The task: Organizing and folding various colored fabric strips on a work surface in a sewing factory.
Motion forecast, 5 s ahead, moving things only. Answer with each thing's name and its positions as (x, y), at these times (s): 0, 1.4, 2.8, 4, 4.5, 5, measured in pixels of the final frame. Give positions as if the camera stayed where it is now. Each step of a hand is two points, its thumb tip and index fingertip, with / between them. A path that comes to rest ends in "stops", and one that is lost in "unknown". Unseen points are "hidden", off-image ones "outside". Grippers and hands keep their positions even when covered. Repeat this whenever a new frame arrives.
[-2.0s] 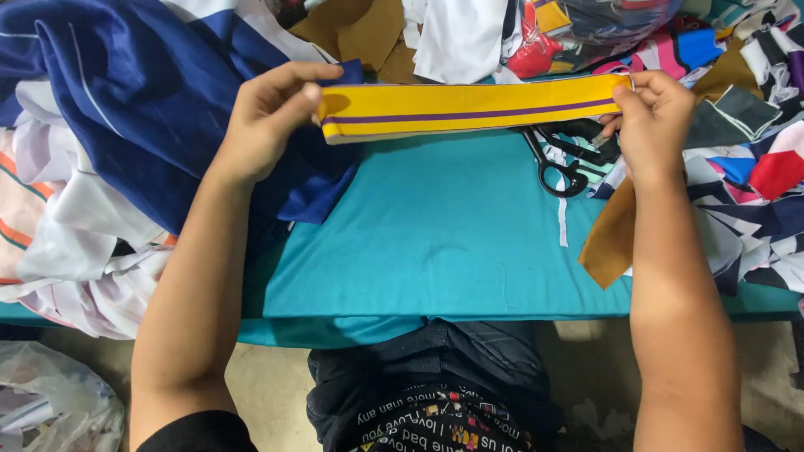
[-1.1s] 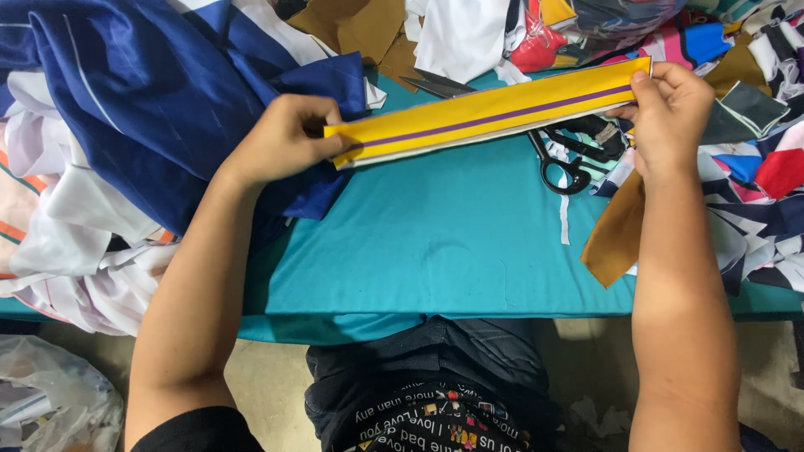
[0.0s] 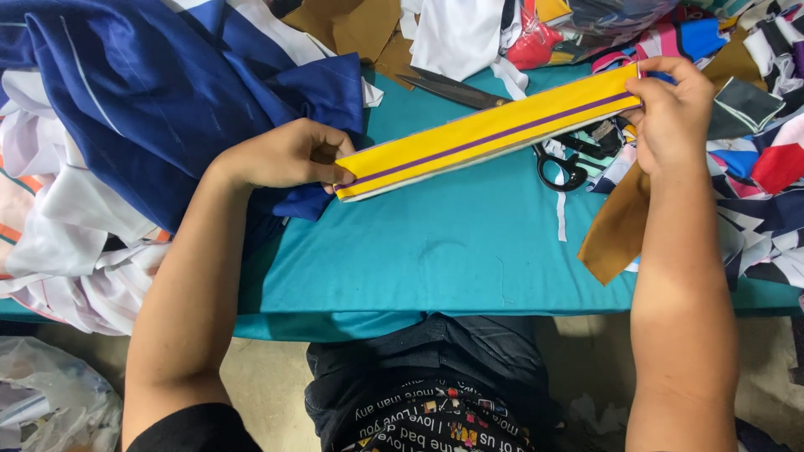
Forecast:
yellow fabric strip with purple stripe: (487, 133) (516, 149) (526, 159) (516, 155) (529, 148) (530, 149)
left hand: (352, 182)/(356, 179) (389, 211)/(376, 190) (401, 206)/(405, 191) (394, 220)/(393, 190) (494, 214)/(515, 156) (475, 207)/(499, 161)

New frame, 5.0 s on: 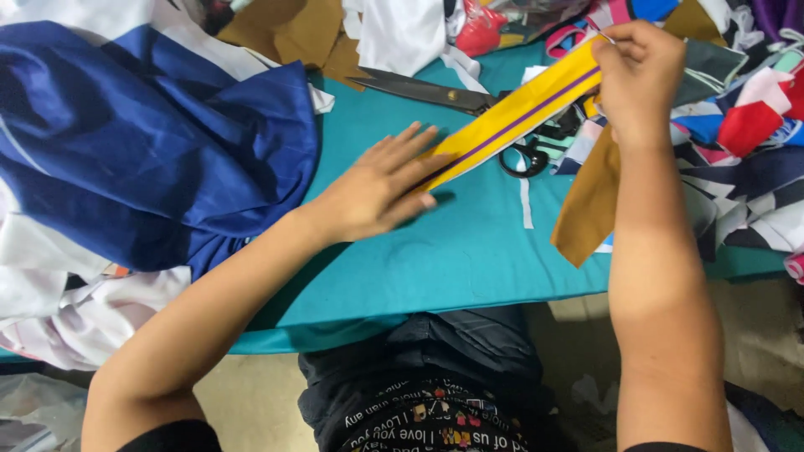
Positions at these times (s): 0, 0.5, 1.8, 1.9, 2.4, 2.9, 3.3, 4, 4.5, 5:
yellow fabric strip with purple stripe: (487, 136) (436, 167) (409, 182) (404, 181) (408, 182) (409, 184) (407, 175) (427, 154) (440, 135) (431, 148)
left hand: (431, 203)/(451, 153) (348, 193)/(346, 192) (362, 200)/(347, 190) (362, 189)/(350, 180) (360, 202)/(344, 194) (364, 212)/(353, 188) (359, 211)/(369, 178) (382, 211)/(389, 194) (453, 211)/(464, 136) (391, 179)/(396, 132)
right hand: (596, 41)/(598, 38) (438, 106)/(430, 110) (452, 126)/(449, 110) (452, 118)/(443, 105) (477, 109)/(484, 128) (466, 146)/(491, 162) (462, 133)/(465, 144) (480, 108)/(476, 102) (470, 106)/(470, 100) (473, 99)/(472, 94)

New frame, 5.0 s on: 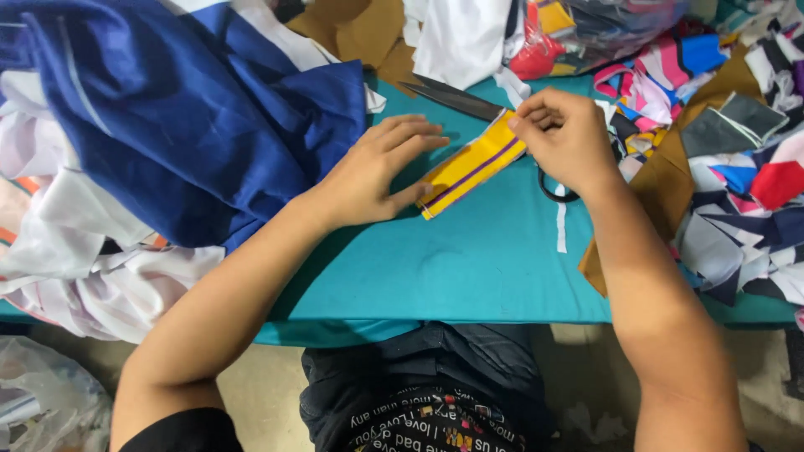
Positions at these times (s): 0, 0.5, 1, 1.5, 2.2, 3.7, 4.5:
yellow fabric strip with purple stripe: (475, 163) (424, 201) (442, 189) (437, 168) (438, 162) (436, 159) (438, 172)
left hand: (434, 188)/(448, 143) (406, 167)/(423, 140) (423, 196)/(423, 169) (427, 172)/(434, 162) (419, 170)/(423, 156) (405, 156)/(412, 143) (429, 171)/(430, 167)
right hand: (521, 122)/(520, 117) (431, 190)/(431, 183) (455, 165)/(468, 149) (460, 138)/(463, 133) (448, 161)/(446, 150) (447, 151)/(451, 152) (435, 163)/(437, 160)

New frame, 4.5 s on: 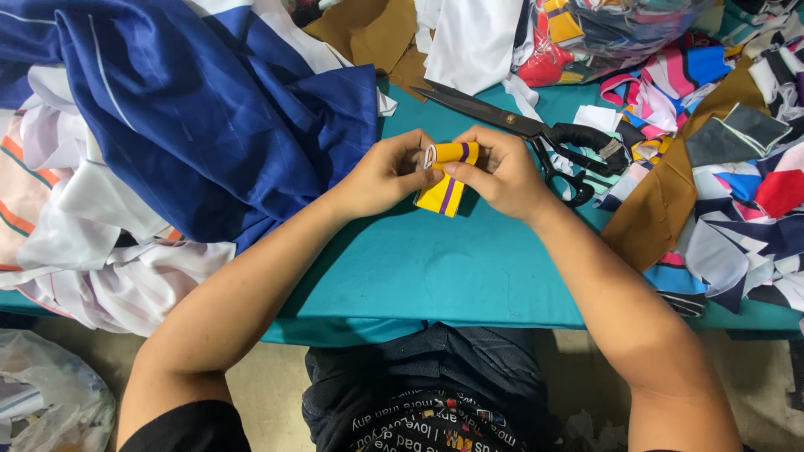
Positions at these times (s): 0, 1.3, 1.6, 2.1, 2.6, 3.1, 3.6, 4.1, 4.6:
yellow fabric strip with purple stripe: (447, 173) (439, 167) (441, 167) (436, 169) (445, 154) (446, 151) (451, 156) stops
left hand: (439, 173)/(440, 169) (432, 158)/(436, 148) (428, 156)/(432, 148) (425, 169)/(429, 156) (440, 158)/(440, 146) (437, 152)/(440, 144) (439, 155)/(443, 153) (435, 160)/(443, 151) (438, 168)/(430, 153)
right hand: (444, 165)/(447, 162) (456, 154)/(435, 147) (458, 153)/(436, 148) (456, 161)/(435, 141) (450, 153)/(453, 144) (447, 159)/(448, 146) (438, 166)/(441, 157) (444, 161)/(449, 157) (441, 161)/(449, 151)

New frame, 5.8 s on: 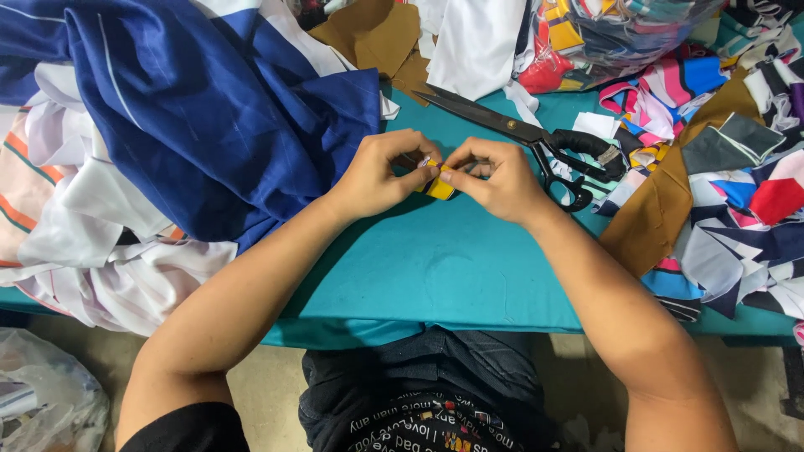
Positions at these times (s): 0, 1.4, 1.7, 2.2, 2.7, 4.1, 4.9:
yellow fabric strip with purple stripe: (440, 183) (458, 148) (466, 153) (467, 131) (473, 129) hidden hidden
left hand: (439, 168)/(439, 163) (469, 120)/(466, 118) (479, 109)/(468, 123) (484, 111)/(470, 126) (485, 115)/(479, 115) (480, 136)/(482, 135) (492, 132)/(492, 129)
right hand: (445, 171)/(443, 167) (475, 133)/(465, 136) (475, 133)/(472, 142) (480, 127)/(474, 131) (487, 124)/(480, 127) (745, 2)/(711, 64) (645, 216)/(644, 248)

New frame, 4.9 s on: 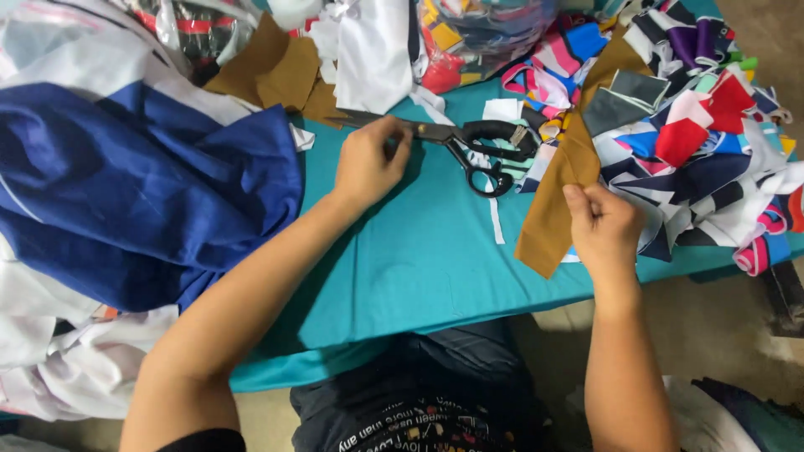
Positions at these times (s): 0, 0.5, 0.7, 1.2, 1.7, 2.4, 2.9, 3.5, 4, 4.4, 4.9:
pink, blue and white fabric strip: (553, 65) (553, 65) (559, 60) (543, 67) (428, 116) (419, 116) (408, 132) (473, 165) (446, 124) (463, 144) (397, 139)
left hand: (407, 141)/(406, 138) (562, 108)/(551, 93) (553, 105)/(557, 99) (513, 90)/(521, 69) (329, 138)/(331, 138) (359, 163)/(359, 157) (283, 120)/(307, 133) (377, 195)/(377, 174) (341, 166)/(346, 131) (367, 191)/(375, 185) (372, 177)/(368, 156)
right hand: (571, 184)/(579, 214) (550, 193)/(568, 216) (549, 192)/(567, 215) (551, 192)/(567, 214) (509, 186)/(520, 187) (396, 152)/(379, 148) (424, 125)/(423, 138) (499, 85)/(535, 26) (448, 114)/(448, 64) (483, 86)/(532, 38) (404, 169)/(398, 179)

